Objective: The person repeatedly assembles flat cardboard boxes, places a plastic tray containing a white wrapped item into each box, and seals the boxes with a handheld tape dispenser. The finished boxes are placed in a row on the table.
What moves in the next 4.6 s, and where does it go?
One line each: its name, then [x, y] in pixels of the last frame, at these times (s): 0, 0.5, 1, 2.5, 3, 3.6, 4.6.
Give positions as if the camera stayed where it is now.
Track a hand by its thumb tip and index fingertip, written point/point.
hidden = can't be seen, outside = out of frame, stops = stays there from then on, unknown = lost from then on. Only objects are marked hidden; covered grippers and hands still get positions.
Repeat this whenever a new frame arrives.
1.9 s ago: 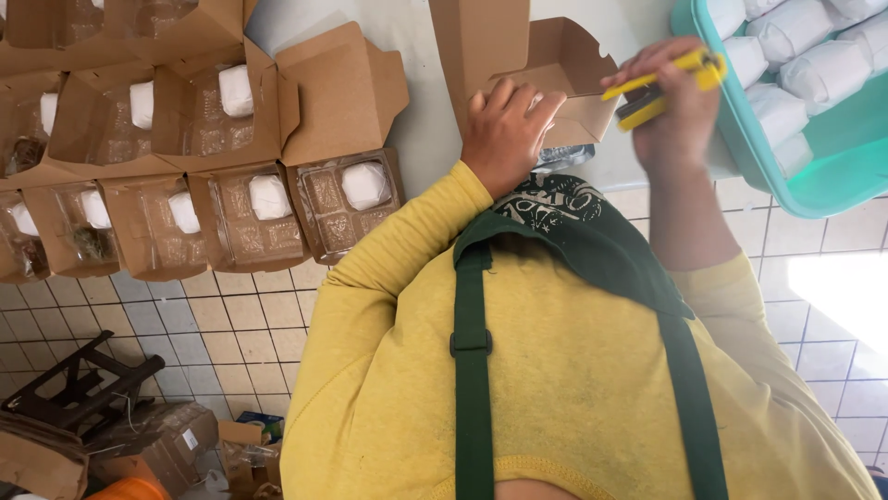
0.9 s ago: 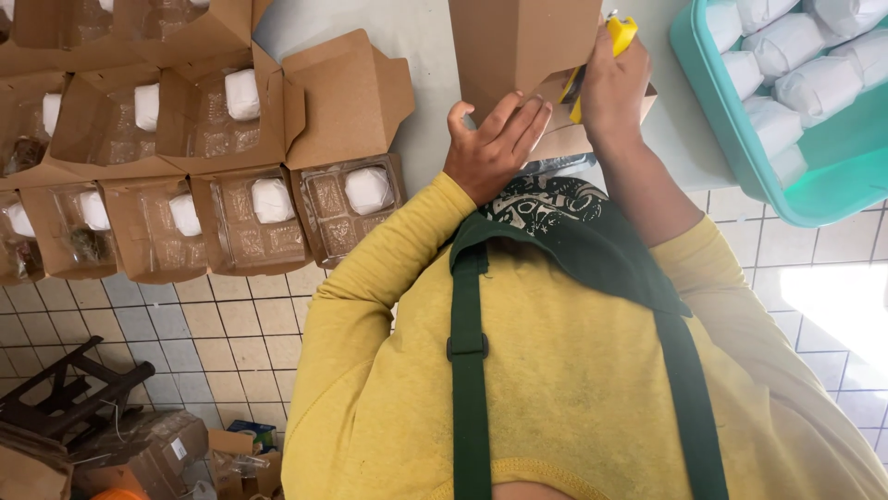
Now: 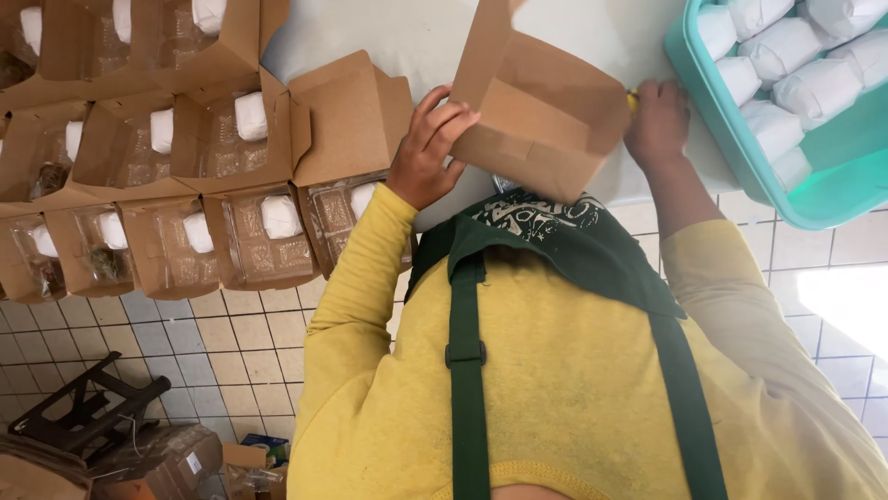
brown cardboard box: [541, 108] [520, 119] [450, 133] [486, 106] [482, 86] [518, 104] [374, 92]
yellow stapler: [633, 100] [643, 107] [654, 114] stops
clear plastic tray: [558, 159] [558, 159] [558, 159] [651, 72] [506, 77] [511, 143] [368, 108]
left hand: [459, 152]/[476, 115] [435, 119]/[436, 103] [336, 68]/[342, 51] [394, 82]/[418, 92] [402, 76]/[424, 70] [431, 86]/[439, 117] [337, 182]/[317, 171]
right hand: [633, 106]/[646, 88] [601, 25]/[576, 20] [542, 51]/[525, 57] [728, 44]/[711, 55] [491, 149]/[492, 131] [565, 45]/[557, 34] [366, 21]/[375, 37]

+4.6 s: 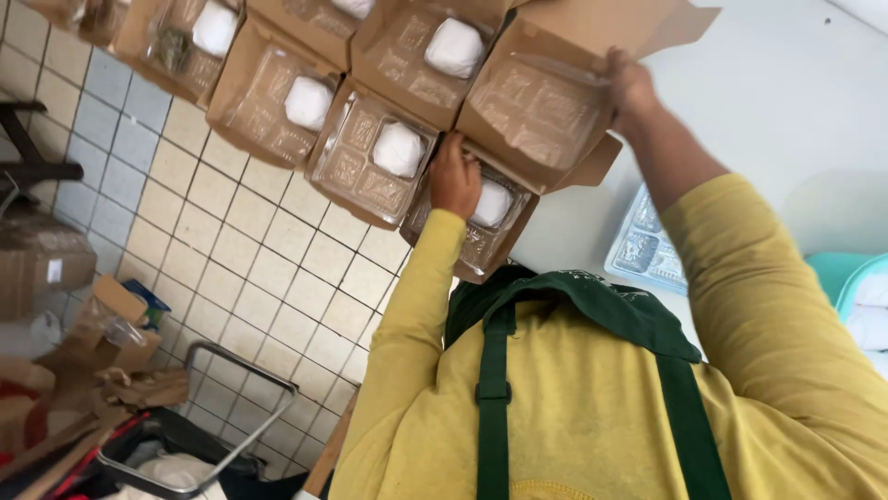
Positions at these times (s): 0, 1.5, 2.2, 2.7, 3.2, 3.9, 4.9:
brown cardboard box: [548, 97] [519, 72] [519, 72] [519, 72] [519, 72] hidden hidden
yellow stapler: [742, 302] [742, 302] hidden hidden hidden [243, 323] [554, 218]
clear plastic tray: [536, 108] [510, 71] [510, 71] [510, 71] [510, 71] hidden hidden
white wrapped packet: hidden hidden [533, 40] [568, 31] [568, 31] hidden hidden
left hand: [476, 158]/[464, 133] [474, 202]/[452, 186] [410, 226]/[382, 218] [412, 269]/[385, 260] [411, 289]/[389, 274] [355, 385]/[343, 382] [289, 271]/[265, 245]

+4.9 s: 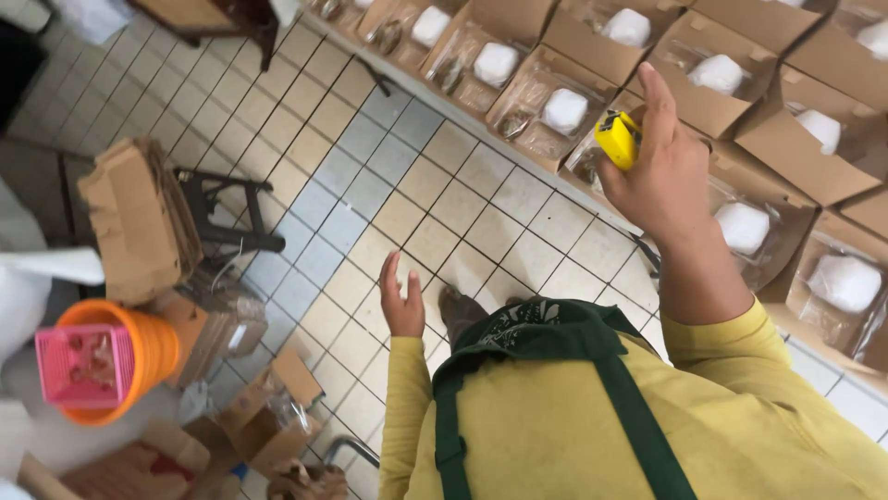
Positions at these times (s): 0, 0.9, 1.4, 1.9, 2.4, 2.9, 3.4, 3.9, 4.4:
yellow stapler: [619, 139] [615, 139] [721, 210] [724, 237] [781, 283] [835, 355] [798, 356] [688, 199] [367, 280]
left hand: [413, 275]/[396, 256] [463, 196]/[456, 147] [469, 198]/[469, 151] [470, 200]/[471, 157] [463, 202]/[463, 163] [466, 208]/[468, 170] [465, 210]/[467, 173] [430, 201]/[420, 170] [335, 303]/[321, 280]
right hand: [605, 152]/[662, 67] [662, 197]/[748, 150] [726, 253]/[821, 235] [730, 280]/[821, 259] [770, 326]/[883, 322] [805, 392]/outside [776, 379]/outside [706, 231]/[735, 220] [485, 217]/[459, 231]

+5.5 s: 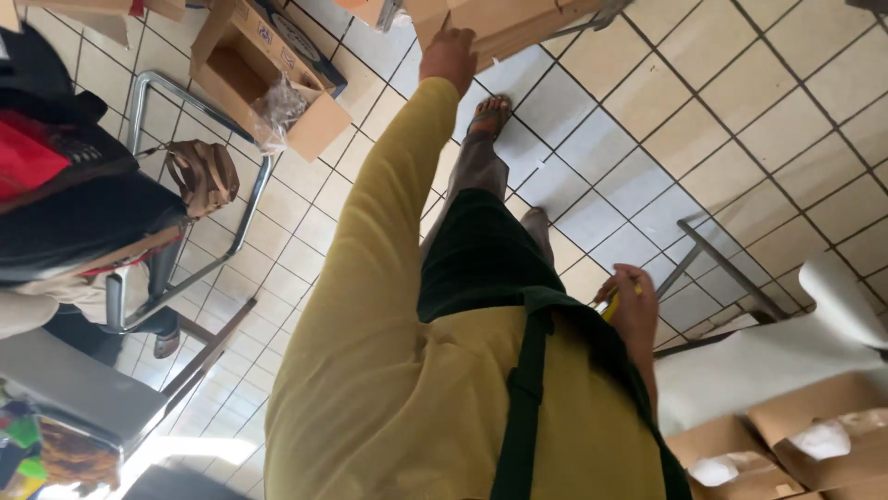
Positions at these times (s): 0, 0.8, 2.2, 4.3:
yellow stapler: [617, 296] [597, 263] [674, 207] outside
brown cardboard box blank: hidden hidden [661, 115] outside
bunch of flat cardboard blanks: hidden hidden [717, 45] outside
left hand: [473, 55]/[471, 37] [496, 58]/[499, 56] [578, 113]/[587, 105] [528, 238]/[539, 222]
right hand: [623, 273]/[617, 268] [597, 238]/[590, 235] [670, 177]/[677, 166] outside

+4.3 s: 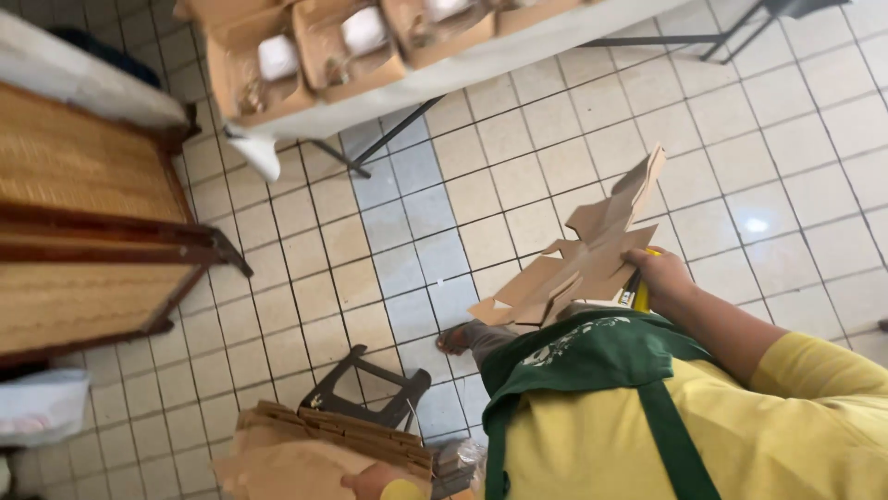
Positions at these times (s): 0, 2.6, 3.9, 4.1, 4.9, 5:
yellow stapler: [642, 281] hidden outside outside outside outside
brown cardboard box blank: [583, 261] outside outside outside outside outside
bunch of flat cardboard blanks: [597, 243] outside outside stops
left hand: [380, 448]/[369, 445] outside outside outside outside outside
right hand: [622, 248]/[617, 247] outside outside outside outside outside

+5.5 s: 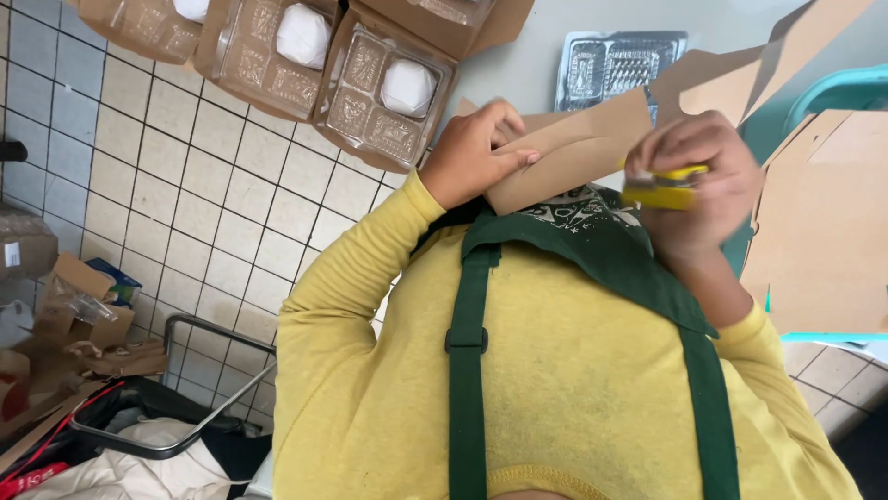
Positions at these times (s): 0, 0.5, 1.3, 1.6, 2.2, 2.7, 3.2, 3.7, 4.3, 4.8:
yellow stapler: [663, 187] [645, 122] [598, 114] [795, 134] [692, 155] [611, 193] [684, 147] [643, 119] [669, 155] [657, 201]
brown cardboard box blank: [610, 136] [587, 149] [631, 143] [620, 151] [600, 142] [566, 135] [573, 136] [562, 128] [502, 67] [599, 87]
left hand: [536, 154]/[518, 135] [551, 174]/[540, 172] [558, 183]/[551, 180] [521, 163]/[527, 157] [567, 197]/[566, 185] [565, 218]/[560, 212] [559, 194]/[597, 153] [565, 206]/[589, 170] [414, 135]/[412, 119] [474, 132]/[485, 115]
right hand: [660, 182]/[638, 171] [645, 81]/[618, 113] [569, 99]/[573, 132] [751, 121]/[777, 101] [641, 163]/[661, 157] [613, 203]/[589, 174] [689, 111]/[675, 127] [622, 91]/[619, 122] [657, 157]/[686, 147] [659, 155]/[656, 98]

